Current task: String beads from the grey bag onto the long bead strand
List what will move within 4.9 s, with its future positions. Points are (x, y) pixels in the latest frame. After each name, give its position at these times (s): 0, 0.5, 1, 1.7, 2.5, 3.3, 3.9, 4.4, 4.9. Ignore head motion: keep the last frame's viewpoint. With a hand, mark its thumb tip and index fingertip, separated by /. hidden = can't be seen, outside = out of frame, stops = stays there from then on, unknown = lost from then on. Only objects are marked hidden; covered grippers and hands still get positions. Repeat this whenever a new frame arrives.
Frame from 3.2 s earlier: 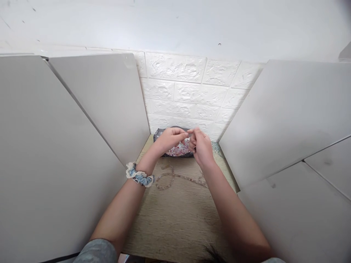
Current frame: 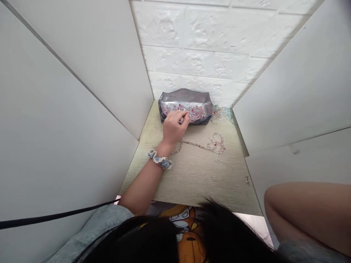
long bead strand: (197, 145) (197, 143) (199, 141) (195, 142) (191, 141) (191, 141) (189, 141) stops
left hand: (188, 115)/(190, 114) (187, 116)/(189, 112) (189, 118)/(191, 111) (196, 124)/(195, 121) (188, 116)/(188, 115) (188, 116)/(189, 108) (191, 120)/(191, 122) stops

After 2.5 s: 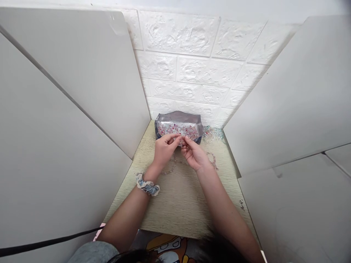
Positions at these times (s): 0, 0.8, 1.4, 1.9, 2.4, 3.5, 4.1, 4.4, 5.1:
left hand: (181, 138)/(180, 137) (180, 139)/(182, 131) (183, 142)/(184, 143) (183, 142)/(184, 144) (183, 142)/(183, 144) (184, 140)/(183, 145) stops

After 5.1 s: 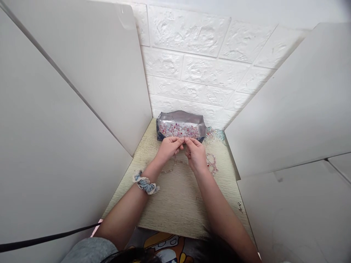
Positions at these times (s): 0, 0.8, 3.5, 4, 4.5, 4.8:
left hand: (186, 138)/(183, 146) (187, 142)/(188, 147) (181, 137)/(179, 141) (168, 129)/(167, 132) (182, 136)/(181, 140) (184, 137)/(185, 142)

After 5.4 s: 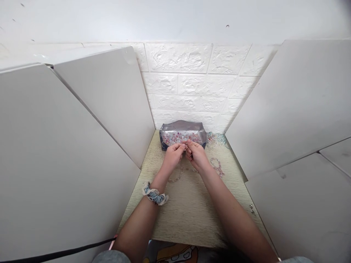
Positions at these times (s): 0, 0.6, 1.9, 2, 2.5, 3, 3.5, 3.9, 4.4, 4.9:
left hand: (185, 145)/(187, 151) (185, 146)/(184, 151) (184, 146)/(183, 151) (184, 146)/(183, 151) (186, 145)/(186, 151) (188, 136)/(185, 142) (191, 134)/(192, 136) (194, 133)/(191, 140) (194, 131)/(191, 136) (189, 126)/(188, 130)
right hand: (188, 140)/(184, 144) (187, 141)/(183, 144) (186, 142)/(182, 145) (186, 142)/(182, 145) (185, 143)/(184, 148) (187, 134)/(186, 140) (191, 128)/(192, 134) (193, 125)/(188, 127) (197, 127)/(193, 132) (194, 126)/(195, 132)

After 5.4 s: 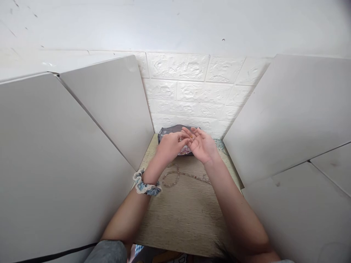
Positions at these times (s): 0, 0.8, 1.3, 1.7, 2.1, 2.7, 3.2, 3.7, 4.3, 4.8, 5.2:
left hand: (188, 140)/(189, 140) (184, 142)/(183, 146) (186, 142)/(186, 146) (186, 135)/(180, 144) (189, 141)/(179, 145) (188, 143)/(186, 146) (187, 146)/(185, 150) (186, 143)/(186, 147) (188, 145)/(185, 151) (190, 144)/(190, 145) (186, 138)/(184, 139)
right hand: (196, 130)/(194, 130) (183, 141)/(187, 131) (185, 137)/(188, 131) (187, 134)/(190, 129) (186, 133)/(187, 129) (186, 137)/(189, 131) (184, 138)/(186, 133) (186, 137)/(188, 131) (185, 138)/(188, 132) (185, 138)/(186, 134) (187, 134)/(189, 138)

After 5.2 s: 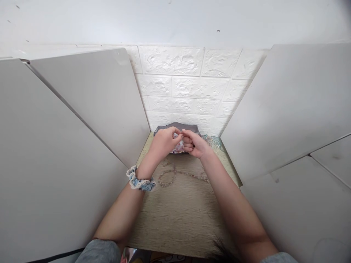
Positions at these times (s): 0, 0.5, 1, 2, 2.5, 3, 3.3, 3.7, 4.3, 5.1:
right hand: (183, 131)/(185, 136) (184, 135)/(187, 140) (188, 134)/(186, 137) (190, 141)/(188, 138) (188, 139)/(186, 136) (188, 138)/(184, 136) (187, 138)/(184, 136) (187, 138)/(182, 135) (186, 138)/(182, 135) (183, 136)/(180, 132)

